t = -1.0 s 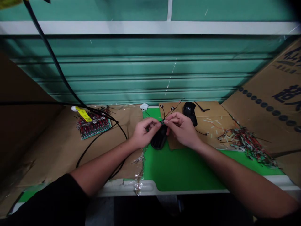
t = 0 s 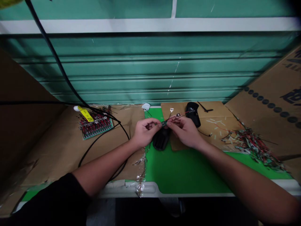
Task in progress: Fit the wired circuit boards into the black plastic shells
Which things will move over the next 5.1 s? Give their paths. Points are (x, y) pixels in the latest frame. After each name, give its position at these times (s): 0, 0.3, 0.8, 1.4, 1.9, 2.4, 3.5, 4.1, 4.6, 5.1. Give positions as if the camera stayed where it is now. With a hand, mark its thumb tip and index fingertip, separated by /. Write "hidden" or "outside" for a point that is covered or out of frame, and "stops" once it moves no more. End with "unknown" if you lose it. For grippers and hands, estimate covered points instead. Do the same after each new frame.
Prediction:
small wired circuit board: (164, 123) (164, 124) (164, 125) (163, 124) (164, 125) (157, 120) (153, 118) (156, 114) (164, 121) (167, 124)
small circuit board offcut: hidden hidden hidden hidden hidden (166, 133) (169, 128) hidden hidden hidden
left hand: (165, 125)/(161, 126) (166, 127)/(162, 127) (163, 127)/(162, 128) (164, 127)/(160, 126) (164, 128)/(161, 128) (160, 121)/(157, 123) (152, 120)/(152, 122) (157, 116)/(154, 118) (164, 124)/(162, 124) (167, 126)/(166, 125)
right hand: (165, 123)/(166, 125) (166, 124)/(167, 129) (163, 124)/(168, 129) (163, 123)/(167, 128) (163, 124)/(167, 128) (165, 130)/(169, 131) (170, 125)/(174, 127) (230, 125)/(240, 128) (164, 123)/(163, 123) (160, 134)/(161, 137)

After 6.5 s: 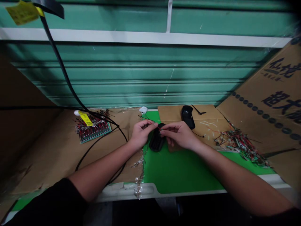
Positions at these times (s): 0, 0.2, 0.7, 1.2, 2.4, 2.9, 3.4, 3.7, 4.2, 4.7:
black plastic mouse shell: (158, 138) (158, 138) (158, 138) (162, 137) (146, 112) (147, 112) (150, 121) (151, 120) (159, 126) (159, 126)
small wired circuit board: (160, 129) (159, 127) (161, 127) (169, 120) (162, 126) (167, 121) (164, 124) stops
left hand: (159, 124)/(156, 126) (158, 122)/(156, 125) (160, 123)/(157, 125) (166, 140)/(156, 129) (156, 136)/(157, 137) (145, 116)/(142, 106) (151, 123)/(147, 121) (155, 120)/(148, 116) (164, 131)/(161, 123) (164, 132)/(162, 121)
right hand: (160, 133)/(159, 132) (161, 129)/(160, 129) (166, 128)/(161, 129) (170, 121)/(167, 118) (162, 129)/(160, 127) (168, 124)/(165, 120) (165, 126)/(162, 124) (165, 126)/(162, 123) stops

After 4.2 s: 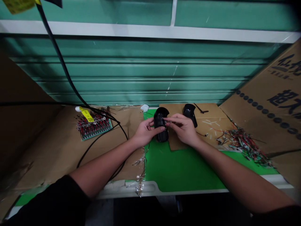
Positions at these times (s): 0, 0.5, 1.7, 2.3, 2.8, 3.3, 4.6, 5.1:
left hand: (165, 129)/(163, 121) (166, 130)/(164, 119) (167, 132)/(165, 121) (167, 133)/(165, 121) (167, 132)/(165, 122) (167, 132)/(165, 122) (156, 126)/(157, 122) (160, 121)/(159, 121)
right hand: (167, 123)/(164, 119) (167, 124)/(164, 120) (166, 123)/(168, 122) (166, 124)/(167, 123) (165, 124)/(166, 122) (165, 124)/(166, 123) (161, 141)/(157, 137) (167, 133)/(163, 133)

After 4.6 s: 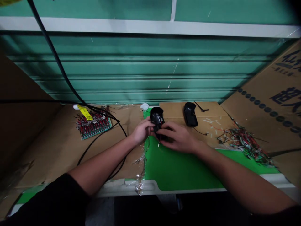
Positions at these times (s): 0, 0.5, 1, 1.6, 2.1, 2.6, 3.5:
black plastic mouse shell: (158, 122) (158, 122) (162, 130) (163, 136) (164, 138) (164, 136) (163, 136)
small wired circuit board: (159, 121) (161, 121) (166, 125) (165, 126) hidden hidden hidden
left hand: (155, 125)/(157, 120) (160, 120)/(159, 120) (167, 135)/(164, 118) (168, 133)/(169, 123) (167, 131)/(171, 127) (167, 129)/(169, 124) (167, 130)/(168, 123)
right hand: (161, 140)/(157, 136) (167, 132)/(163, 132) (168, 125)/(168, 123) (166, 124)/(165, 124) (165, 124)/(164, 124) (167, 126)/(166, 123) (170, 122)/(169, 125)

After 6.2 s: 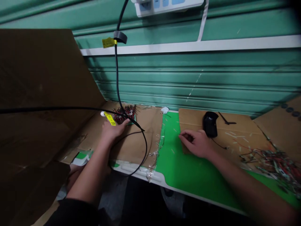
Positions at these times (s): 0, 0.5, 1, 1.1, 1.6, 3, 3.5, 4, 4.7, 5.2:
large panel of wired circuit boards: (124, 116) (127, 117) (163, 118) (167, 117) (166, 120) (158, 115) (159, 115) (161, 117) (160, 118) (159, 119)
left hand: (129, 120)/(114, 121) (128, 121)/(121, 118) (161, 123)/(159, 118) (168, 123)/(167, 117) (171, 126)/(169, 119) (166, 121)/(164, 114) (167, 122)/(165, 115) (168, 124)/(164, 117) stops
right hand: (180, 136)/(180, 139) (177, 140)/(176, 142) (172, 130)/(172, 126) (173, 126)/(176, 124) (173, 126)/(175, 126) (181, 122)/(185, 122) (178, 125)/(183, 124) (175, 124)/(182, 124) (174, 126)/(184, 125) (176, 128)/(185, 126)

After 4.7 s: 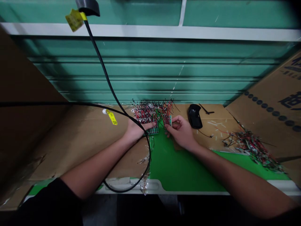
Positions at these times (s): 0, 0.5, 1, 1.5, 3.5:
large panel of wired circuit boards: (147, 119) (146, 120) (143, 117) (139, 114) (138, 116)
narrow strip of wired circuit boards: (167, 117) (168, 118) (173, 115) (176, 115) (169, 128)
left hand: (157, 124)/(152, 117) (158, 126)/(151, 116) (154, 122)/(147, 114) (150, 117)/(144, 110) (143, 119)/(132, 110)
right hand: (163, 125)/(173, 123) (165, 127)/(174, 123) (174, 126)/(180, 122) (180, 124)/(185, 123) (176, 128)/(176, 129)

